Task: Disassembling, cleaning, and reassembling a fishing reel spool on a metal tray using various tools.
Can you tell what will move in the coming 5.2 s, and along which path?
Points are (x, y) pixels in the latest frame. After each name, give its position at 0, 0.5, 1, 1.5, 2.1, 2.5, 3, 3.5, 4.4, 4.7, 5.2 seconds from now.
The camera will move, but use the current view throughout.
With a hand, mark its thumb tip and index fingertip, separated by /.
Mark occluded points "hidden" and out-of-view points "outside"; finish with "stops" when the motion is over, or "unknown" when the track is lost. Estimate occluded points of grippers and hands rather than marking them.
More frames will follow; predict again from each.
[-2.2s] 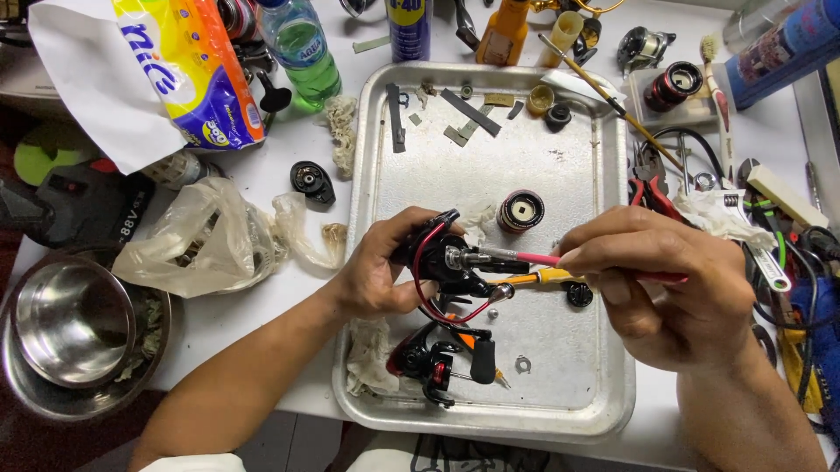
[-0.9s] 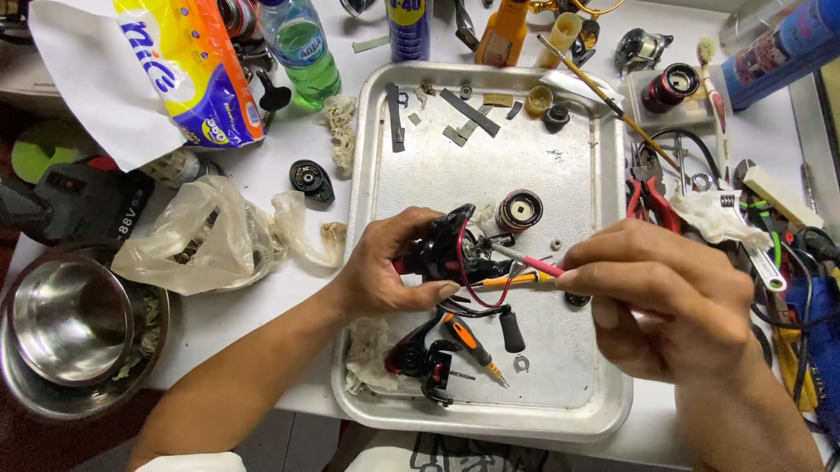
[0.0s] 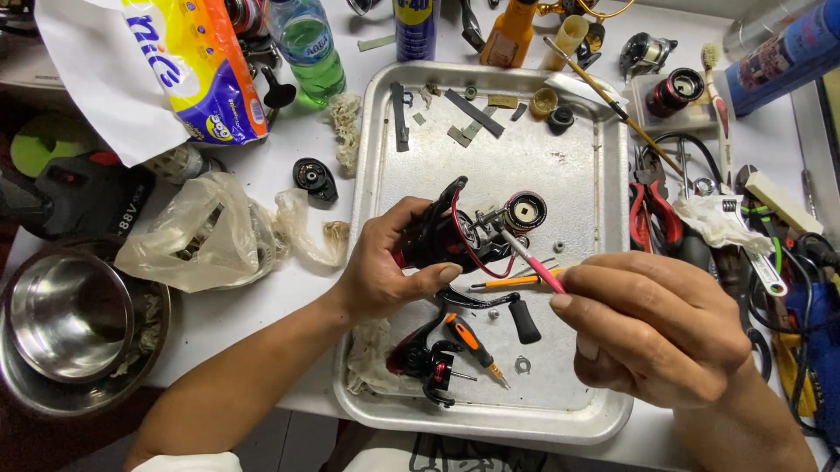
small pink-handled brush: (551, 281) (569, 271) (562, 267) (613, 255) (557, 232) (557, 229) (559, 230) (563, 241) (586, 267) (595, 259) (573, 284)
left hand: (455, 270)/(451, 230) (464, 259)/(441, 216) (448, 231)/(451, 238) (449, 242)/(451, 240) (449, 269)/(441, 212) (443, 267)/(449, 217) (443, 268)/(452, 213) (434, 267)/(454, 212) (460, 273)/(456, 209) (464, 265)/(464, 223) (461, 243)/(477, 249)
right hand: (576, 327)/(559, 293) (598, 311)/(579, 280) (598, 296)/(576, 267) (653, 262)/(625, 251) (596, 251)/(560, 231) (602, 262)/(563, 230) (603, 258)/(566, 228) (605, 247)/(573, 237) (612, 265)/(577, 257) (618, 256)/(592, 249) (604, 276)/(569, 276)

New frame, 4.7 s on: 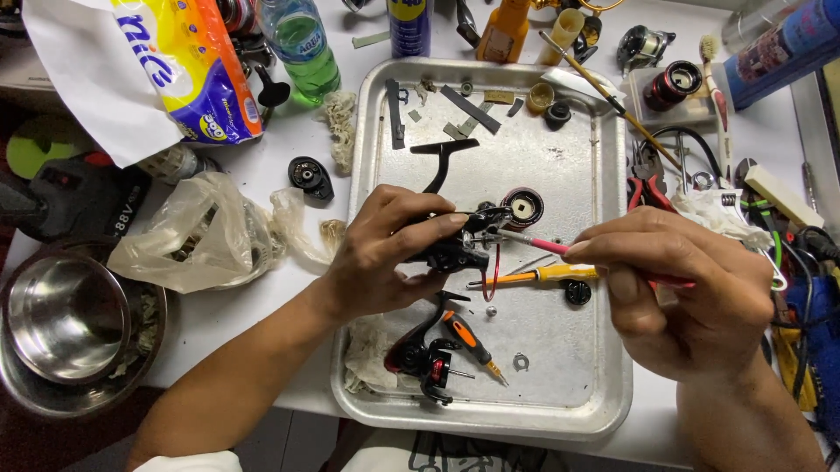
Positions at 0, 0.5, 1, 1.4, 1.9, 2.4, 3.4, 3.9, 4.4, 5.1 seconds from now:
black spinning reel with red bail wire: (441, 239) (439, 240) (438, 241) (439, 242) (440, 241) (439, 239) (444, 239) (431, 222) (373, 159) (388, 190)
small pink-handled brush: (588, 256) (566, 282) (579, 265) (587, 264) (550, 296) (533, 284) (590, 264) (619, 258) (648, 121) (655, 135)
left hand: (459, 263)/(457, 221) (455, 241)/(470, 247) (458, 238)/(472, 253) (467, 253)/(476, 258) (461, 249)/(466, 257) (462, 244)/(468, 250) (457, 245)/(464, 257) (441, 236)/(438, 224) (384, 187)/(369, 149) (380, 209)/(409, 169)
right hand: (611, 252)/(585, 246) (597, 273)/(562, 274) (600, 264)/(570, 259) (610, 260)/(581, 256) (557, 298)/(540, 290) (545, 306)/(530, 288) (604, 252)/(580, 261) (647, 249)/(614, 252) (686, 199)/(644, 160) (665, 147)/(660, 139)

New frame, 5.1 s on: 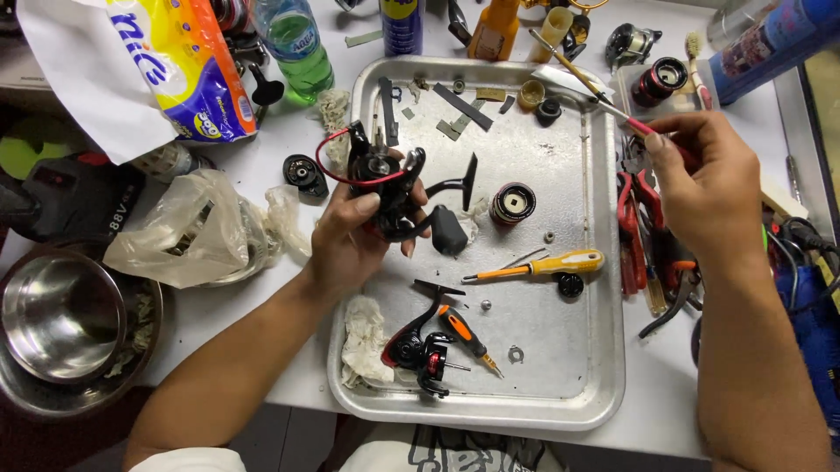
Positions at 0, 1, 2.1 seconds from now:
black spinning reel with red bail wire: (383, 184) (408, 210) (411, 212)
small pink-handled brush: (643, 128) (567, 119) (543, 129)
left hand: (376, 203)/(404, 164) (412, 233)/(430, 187) (414, 244)/(424, 191)
right hand: (652, 140)/(648, 132) (565, 128)/(579, 125) (537, 151)/(558, 137)

